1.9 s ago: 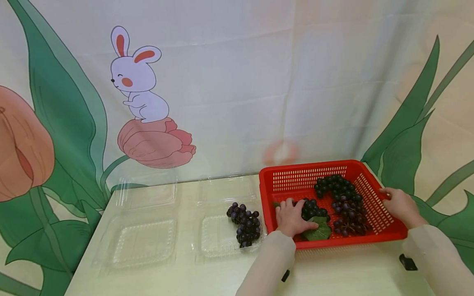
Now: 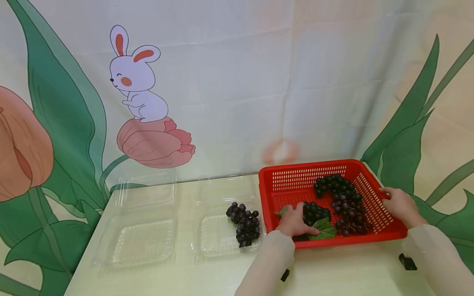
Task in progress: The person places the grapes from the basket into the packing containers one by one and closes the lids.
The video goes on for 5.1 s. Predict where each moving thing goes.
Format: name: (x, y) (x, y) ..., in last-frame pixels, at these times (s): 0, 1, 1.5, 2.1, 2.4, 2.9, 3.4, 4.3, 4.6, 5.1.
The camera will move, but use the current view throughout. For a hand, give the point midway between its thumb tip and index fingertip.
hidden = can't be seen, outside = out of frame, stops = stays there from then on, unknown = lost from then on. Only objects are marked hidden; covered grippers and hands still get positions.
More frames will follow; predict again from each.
dark grape bunch with green leaf: (313, 220) (314, 220) (315, 220) (316, 221) (316, 221) (316, 222) (316, 221) (314, 219) (311, 216) (305, 208)
left hand: (298, 209) (299, 213) (300, 214) (301, 212) (303, 208) (303, 210) (304, 209) (304, 205) (299, 202) (293, 195)

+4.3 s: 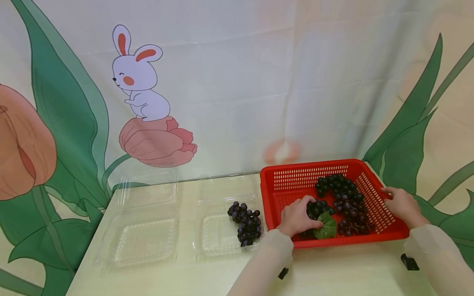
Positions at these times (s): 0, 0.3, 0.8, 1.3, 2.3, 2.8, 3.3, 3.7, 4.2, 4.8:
dark grape bunch with green leaf: (315, 219) (312, 215) (307, 207) (304, 200) (299, 196) (291, 200) (276, 198) (261, 200) (242, 198) (224, 198)
left hand: (306, 205) (301, 201) (295, 194) (292, 188) (286, 185) (279, 188) (265, 188) (252, 188) (234, 188) (217, 189)

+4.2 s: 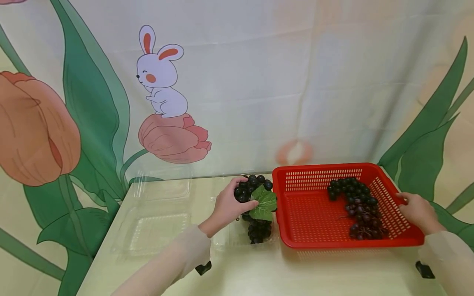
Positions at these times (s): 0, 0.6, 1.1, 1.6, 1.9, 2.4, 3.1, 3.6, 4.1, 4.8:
dark grape bunch with green leaf: (255, 196) (237, 196) (227, 200) (226, 205) (226, 206) (227, 209) (231, 215) stops
left hand: (247, 186) (230, 186) (221, 188) (220, 192) (219, 194) (220, 196) (225, 204) (226, 206) (226, 208) (222, 208)

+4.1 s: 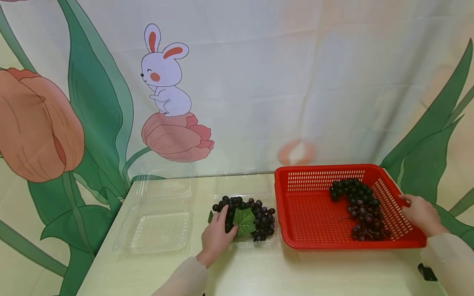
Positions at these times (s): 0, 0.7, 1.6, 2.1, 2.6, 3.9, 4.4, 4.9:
left hand: (228, 207) (224, 207) (227, 199) (231, 205) (228, 202) (208, 198) (209, 199) (209, 202)
right hand: (378, 197) (378, 197) (378, 197) (378, 198) (378, 197) (382, 195) (374, 192) (338, 188)

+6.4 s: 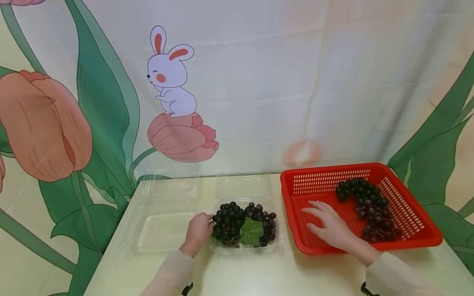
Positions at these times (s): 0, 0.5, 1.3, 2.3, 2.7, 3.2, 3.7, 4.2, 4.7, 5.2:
clear plastic clamshell container: (245, 224) (245, 224) (245, 224) (245, 224) (245, 224) (241, 221) (241, 219) (241, 215) stops
left hand: (211, 211) (209, 212) (210, 191) (214, 191) (215, 189) (215, 189) (216, 190) (212, 187) (212, 186) (211, 184)
right hand: (291, 210) (282, 213) (257, 200) (245, 188) (247, 189) (250, 190) (250, 190) (250, 188) (254, 186) (254, 178)

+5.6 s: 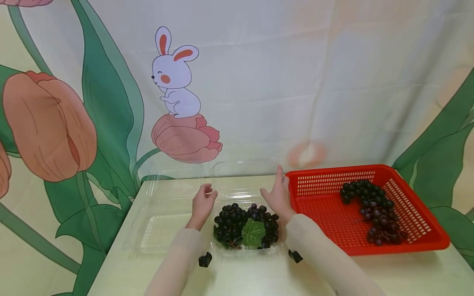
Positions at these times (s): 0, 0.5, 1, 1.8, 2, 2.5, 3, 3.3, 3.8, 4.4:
left hand: (211, 183) (209, 185) (209, 192) (208, 203) (208, 206) (210, 213) (206, 220) stops
right hand: (261, 173) (261, 179) (263, 188) (264, 203) (263, 207) (264, 215) (265, 222) (266, 225) (266, 229) (267, 230)

